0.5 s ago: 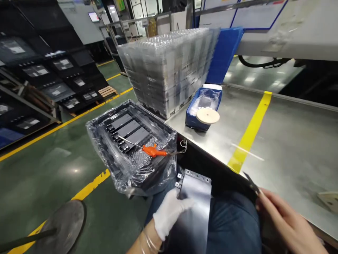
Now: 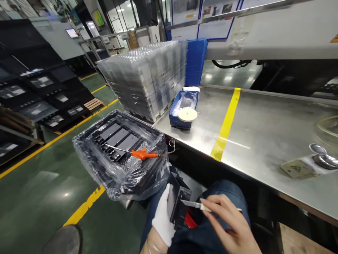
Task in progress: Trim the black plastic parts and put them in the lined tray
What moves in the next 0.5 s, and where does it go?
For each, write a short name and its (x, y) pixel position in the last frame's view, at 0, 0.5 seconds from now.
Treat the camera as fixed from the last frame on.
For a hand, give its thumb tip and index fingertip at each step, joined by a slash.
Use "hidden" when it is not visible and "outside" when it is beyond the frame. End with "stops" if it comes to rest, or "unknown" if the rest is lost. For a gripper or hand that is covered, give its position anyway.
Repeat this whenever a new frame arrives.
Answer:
slim trimming knife: (203, 207) (218, 233)
right hand: (208, 211)/(201, 202) (222, 233)/(215, 236)

